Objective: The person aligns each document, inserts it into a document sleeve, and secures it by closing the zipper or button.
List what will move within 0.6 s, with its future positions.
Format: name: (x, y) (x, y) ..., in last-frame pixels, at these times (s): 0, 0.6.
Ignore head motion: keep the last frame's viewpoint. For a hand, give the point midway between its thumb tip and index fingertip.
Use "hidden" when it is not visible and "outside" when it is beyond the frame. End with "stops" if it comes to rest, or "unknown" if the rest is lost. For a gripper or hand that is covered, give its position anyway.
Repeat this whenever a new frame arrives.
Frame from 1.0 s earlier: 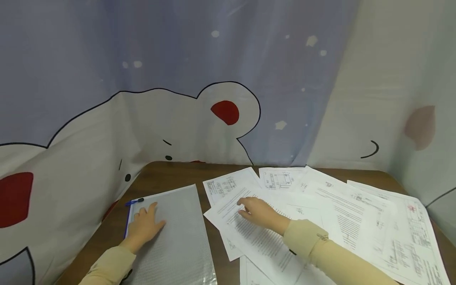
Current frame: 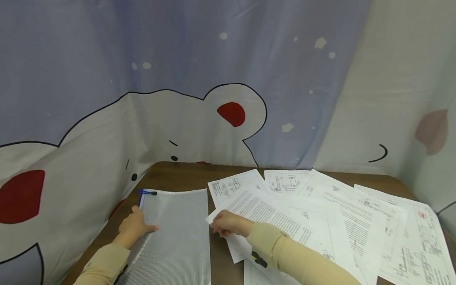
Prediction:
left hand: (148, 221) (155, 206)

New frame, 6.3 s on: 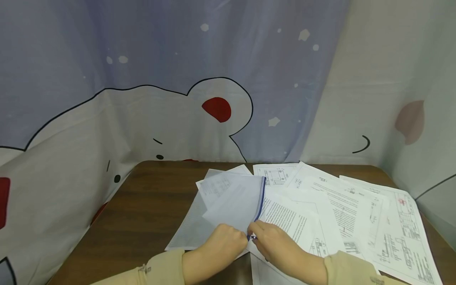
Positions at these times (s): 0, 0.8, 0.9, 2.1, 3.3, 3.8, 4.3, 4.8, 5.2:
translucent mesh document sleeve with blue zipper: (221, 207) (220, 206) (218, 206) (217, 207) (218, 223) (223, 232) (221, 228) (219, 227) (210, 225)
left hand: (234, 239) (229, 236) (228, 236) (227, 238) (233, 273) outside (235, 270) (251, 237) (247, 235)
right hand: (248, 235) (242, 237) (243, 238) (253, 215) (263, 192) (271, 184) (266, 181) (263, 181) (264, 187)

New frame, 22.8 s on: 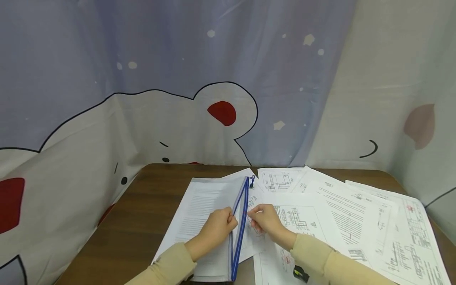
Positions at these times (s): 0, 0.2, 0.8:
translucent mesh document sleeve with blue zipper: (203, 225) (193, 224) (190, 224)
white sheet printed with paragraphs: (201, 225) (190, 224) (187, 224)
right hand: (246, 213) (252, 213) (269, 213)

